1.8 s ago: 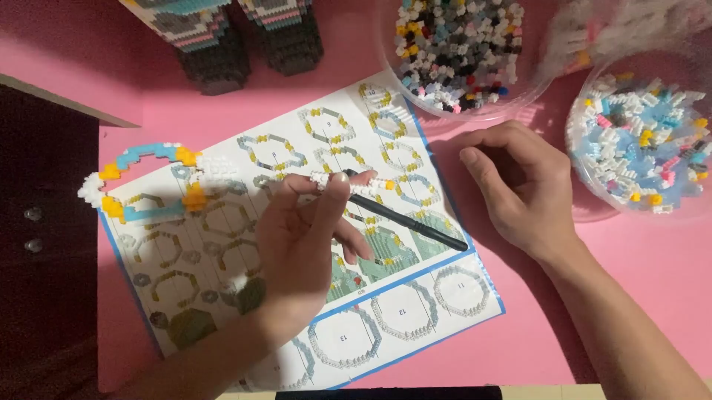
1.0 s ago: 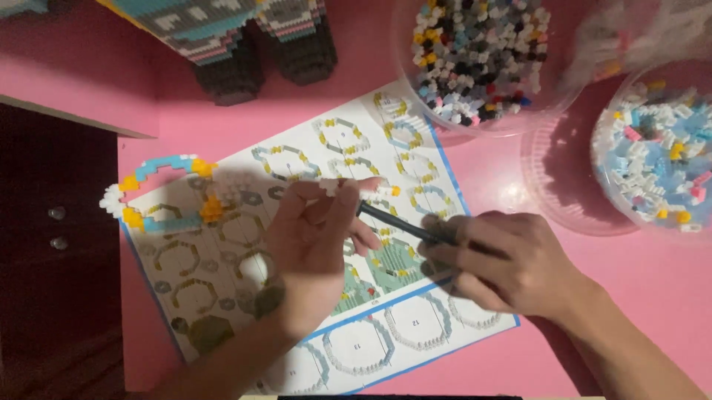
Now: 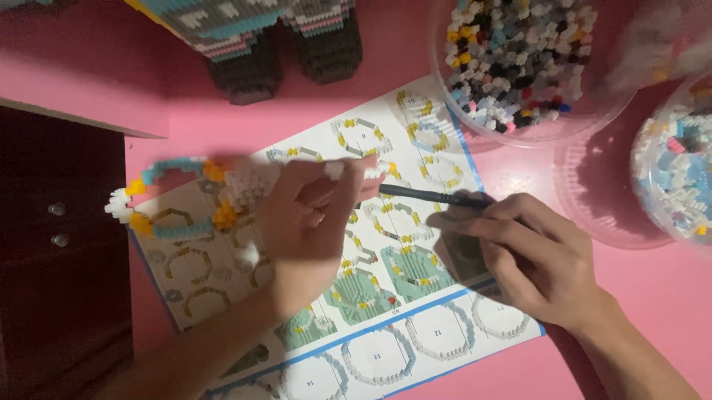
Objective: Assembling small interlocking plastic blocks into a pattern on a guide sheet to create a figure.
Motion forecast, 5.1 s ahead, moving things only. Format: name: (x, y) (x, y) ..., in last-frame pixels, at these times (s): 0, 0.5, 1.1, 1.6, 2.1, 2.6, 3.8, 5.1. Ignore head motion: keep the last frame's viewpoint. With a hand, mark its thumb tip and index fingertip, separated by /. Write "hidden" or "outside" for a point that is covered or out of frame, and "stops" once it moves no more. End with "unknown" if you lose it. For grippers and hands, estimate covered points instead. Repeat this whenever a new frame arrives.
white block strip with yellow ends: (360, 170) (431, 280) (430, 284) (416, 249) (408, 239) (421, 270) (427, 276) (424, 279)
small yellow block: hidden hidden hidden (477, 258) (476, 255) (474, 253) (448, 272) (443, 279)
left hand: (352, 174)/(352, 187) (422, 273)/(434, 269) (438, 282)/(437, 273) (416, 247)/(394, 257) (402, 234)/(375, 240) (428, 268)/(436, 264) (435, 282)/(446, 282) (429, 288)/(438, 299)
right hand: (498, 232)/(466, 227) (518, 236)/(515, 228) (475, 261)/(466, 253) (474, 264)/(478, 255) (470, 260)/(469, 253) (477, 267)/(473, 252) (460, 279)/(446, 263) (454, 284)/(440, 271)

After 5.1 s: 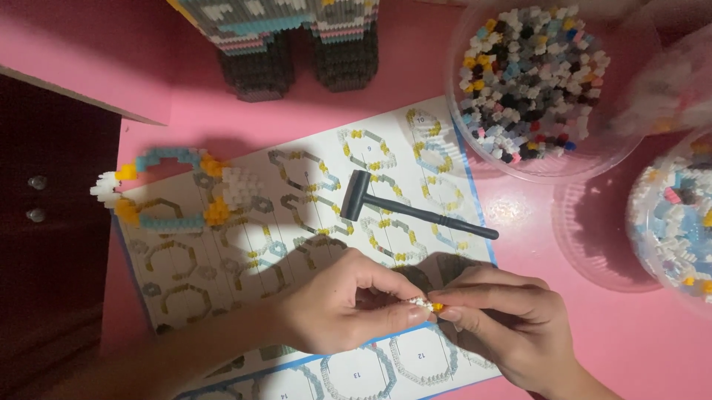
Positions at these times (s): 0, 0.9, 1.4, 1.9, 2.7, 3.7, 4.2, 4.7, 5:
white block strip with yellow ends: (418, 304) (417, 307) (415, 301) (413, 289) (424, 306) (420, 307) (415, 276) (423, 284) (414, 293)
small yellow block: (437, 307) (433, 308) (426, 303) (430, 305) (437, 308) (443, 299) (388, 250) (391, 260) (376, 274)
left hand: (423, 315)/(430, 327) (424, 315)/(421, 335) (424, 311)/(424, 338) (429, 296)/(434, 298) (429, 308)/(423, 318) (424, 313)/(437, 298) (416, 280)/(391, 258) (418, 286)/(411, 276) (422, 313)/(431, 282)
right hand: (448, 313)/(435, 297) (448, 317)/(433, 297) (440, 313)/(431, 294) (440, 302)/(435, 284) (437, 316)/(443, 299) (452, 309)/(445, 295) (414, 336)/(457, 300) (447, 310)/(465, 297) (443, 319)/(459, 297)

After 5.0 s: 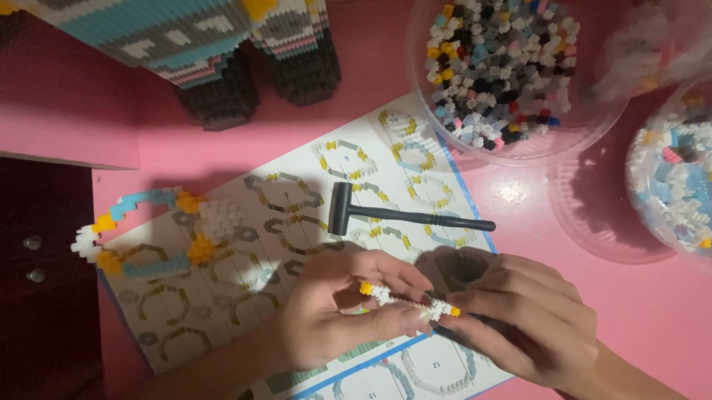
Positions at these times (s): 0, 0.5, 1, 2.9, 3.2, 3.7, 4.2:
white block strip with yellow ends: (409, 302) (399, 305) (396, 296) (373, 287) (372, 287) (374, 291) (376, 292)
small yellow block: (366, 288) (356, 292) (353, 285) (333, 274) (331, 276) (335, 278) (333, 283)
small yellow block: hidden hidden hidden outside outside (701, 168) (701, 237)
left hand: (418, 323)/(425, 287) (429, 319)/(431, 313) (420, 308)/(431, 307) (407, 295)/(412, 311) (402, 291)/(409, 303) (404, 299)/(414, 306) (408, 294)/(406, 336)
right hand: (444, 324)/(457, 299) (443, 326)/(447, 308) (438, 313)/(441, 294) outside outside (703, 170)/(711, 161) (640, 222)/(628, 194)

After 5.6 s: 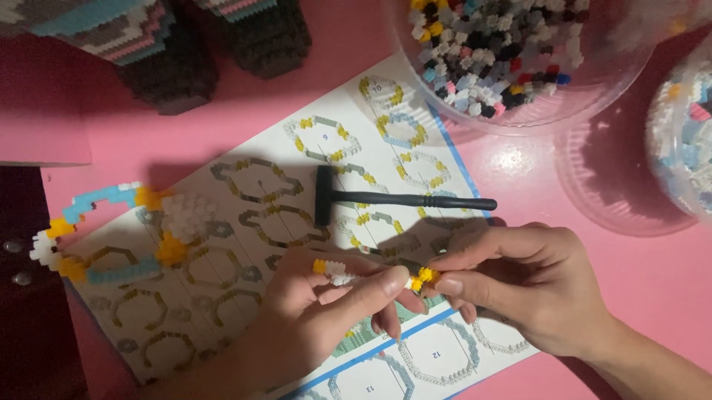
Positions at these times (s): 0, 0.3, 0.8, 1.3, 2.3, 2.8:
white block strip with yellow ends: (367, 278) (365, 278) (365, 277) (365, 277) (367, 293) (371, 291)
small yellow block: (319, 267) (319, 265) (320, 266) (322, 264) (330, 287) (332, 287)
left hand: (400, 274)/(415, 310) (401, 273)/(415, 312) (400, 273)/(416, 311) (401, 274)/(412, 317) (399, 284)/(403, 318) (402, 287)/(413, 294)
right hand: (446, 287)/(435, 270) (439, 289)/(429, 272) (438, 289)/(428, 272) (436, 292)/(432, 280) (427, 296)/(436, 293) (429, 303)/(432, 290)

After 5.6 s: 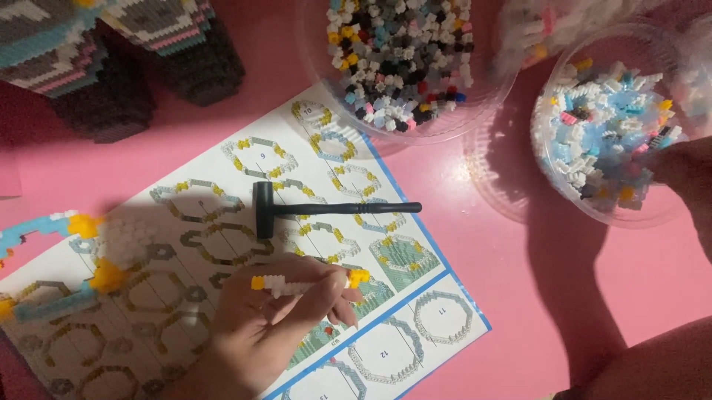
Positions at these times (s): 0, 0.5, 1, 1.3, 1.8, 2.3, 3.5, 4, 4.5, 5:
white block strip with yellow ends: (307, 286) (304, 284) (302, 273) (307, 276) (302, 271) (305, 276) (296, 284) (294, 284) (301, 291) (304, 289)
small yellow block: (257, 283) (254, 282) (253, 271) (256, 286) (254, 271) (256, 268) (249, 271) (248, 271) (259, 282) (252, 280)
small yellow block: (362, 276) (357, 272) (354, 265) (358, 263) (350, 259) (354, 269) (344, 280) (342, 284) (345, 282) (348, 282)
small yellow block: (626, 196) hidden hidden hidden (371, 282) (368, 282) (353, 273) (352, 275) (351, 276) (358, 279)
left hand: (332, 282)/(346, 291) (330, 277)/(346, 288) (324, 272)/(343, 278) (327, 275)/(356, 263) (323, 267)/(355, 249) (329, 278)/(359, 272) (332, 274)/(342, 301) (333, 276)/(339, 304) (337, 277)/(343, 309) (332, 279)/(347, 302)

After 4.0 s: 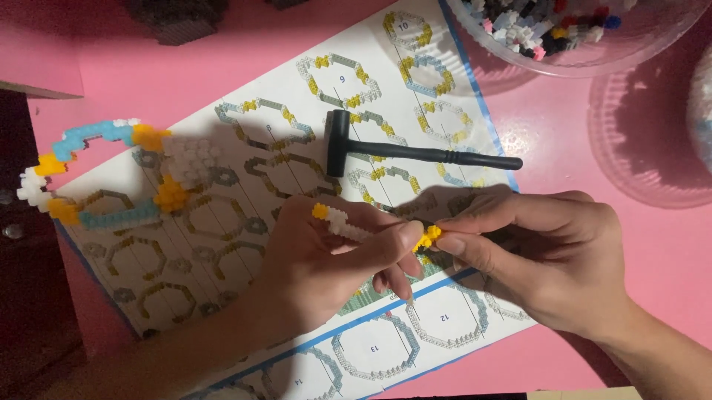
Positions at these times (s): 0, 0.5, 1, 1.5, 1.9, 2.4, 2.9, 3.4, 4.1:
white block strip with yellow ends: (368, 233) (373, 242) (378, 240) (388, 248) (415, 237) (420, 238) (437, 246) stops
small yellow block: (319, 211) (328, 225) (325, 222) (335, 237) (359, 228) (361, 228) (376, 225) stops
small yellow block: (424, 241) (425, 240) (434, 240) (452, 239) (467, 238) (468, 236) (493, 244) (488, 231) (495, 233)
small yellow block: (434, 232) (432, 234) (445, 239) (455, 243) (486, 236) (485, 234) (507, 242) (507, 223) (509, 227)
left hand: (416, 231)/(415, 262) (418, 233)/(417, 269) (419, 234)/(427, 262) (430, 245)/(434, 267) (431, 252)/(428, 236) (423, 246)/(426, 241) (423, 238)/(420, 261) (415, 228)/(417, 272) (420, 230)/(419, 268)
right hand: (448, 247)/(451, 234) (441, 249)/(452, 238) (439, 264)/(454, 237) (451, 258)/(452, 252) (473, 254)/(475, 236) (471, 252)/(469, 238) (485, 281)/(504, 249) (470, 259)/(493, 215) (471, 255)/(508, 216)

